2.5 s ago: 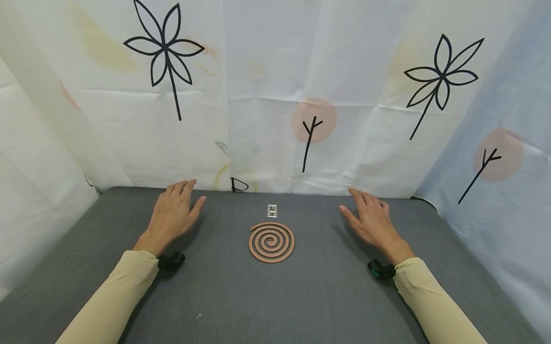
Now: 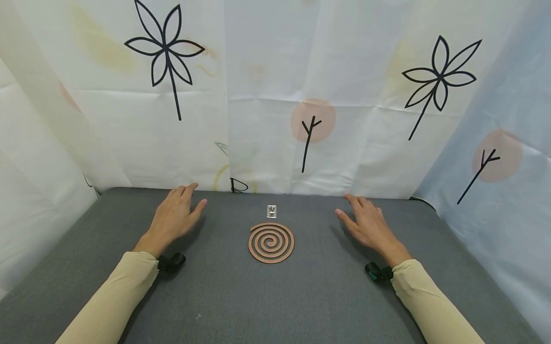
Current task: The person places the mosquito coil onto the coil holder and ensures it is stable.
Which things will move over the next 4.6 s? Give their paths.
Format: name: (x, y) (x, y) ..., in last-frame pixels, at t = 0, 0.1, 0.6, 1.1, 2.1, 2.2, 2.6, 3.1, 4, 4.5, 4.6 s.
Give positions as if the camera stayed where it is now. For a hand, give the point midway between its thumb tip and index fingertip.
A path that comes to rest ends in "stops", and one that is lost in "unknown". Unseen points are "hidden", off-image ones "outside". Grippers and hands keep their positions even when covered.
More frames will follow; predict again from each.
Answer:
left hand: (198, 193) (198, 193) (199, 195) (202, 197) (213, 202) (215, 202) (223, 206) (230, 210) (238, 216) (243, 219) (244, 220)
right hand: (341, 204) (341, 204) (336, 207) (333, 208) (327, 211) (326, 211) (321, 213) (316, 215) (303, 221) (298, 224) (297, 225)

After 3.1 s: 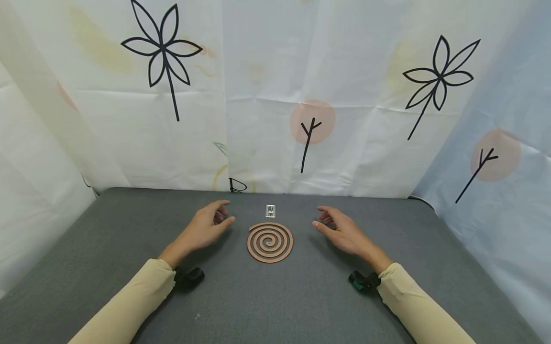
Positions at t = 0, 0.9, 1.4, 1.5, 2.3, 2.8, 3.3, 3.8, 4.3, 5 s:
left hand: (229, 210) (237, 216) (242, 219) (243, 220) (250, 229) (252, 235) (252, 237) stops
right hand: (315, 215) (302, 221) (297, 224) (296, 225) (289, 234) (287, 238) (286, 240) stops

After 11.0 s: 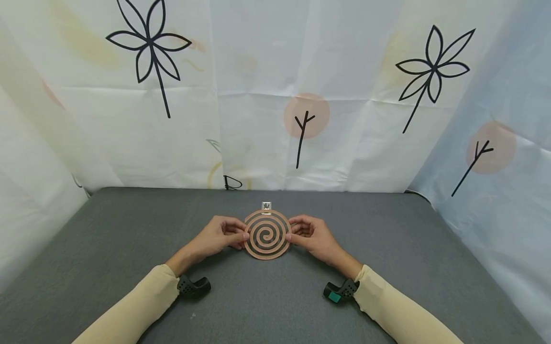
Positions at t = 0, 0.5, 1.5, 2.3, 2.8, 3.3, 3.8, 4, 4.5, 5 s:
brown spiral mosquito coil: (267, 234) (268, 234) (269, 228) (269, 212) (274, 203) (272, 195) (273, 191) (273, 191) (271, 193) (269, 196)
left hand: (248, 236) (248, 235) (250, 227) (250, 210) (254, 200) (252, 193) stops
right hand: (286, 231) (286, 231) (287, 224) (287, 207) (290, 196) (287, 187) (288, 183) (290, 183) (286, 187) (284, 191)

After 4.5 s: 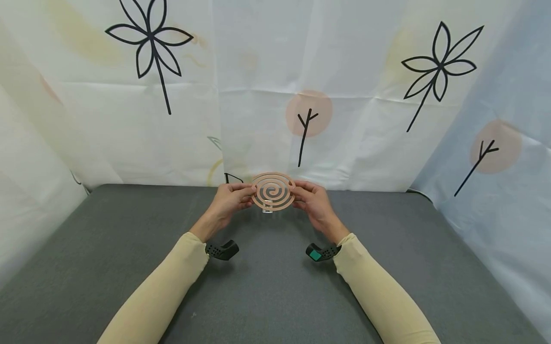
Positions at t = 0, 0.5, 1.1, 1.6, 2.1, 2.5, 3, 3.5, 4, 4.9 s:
brown spiral mosquito coil: (273, 192) (271, 194) (270, 197) (270, 198) (270, 200) stops
right hand: (288, 186) (286, 190) (285, 192) (285, 193) (285, 194) (285, 195) stops

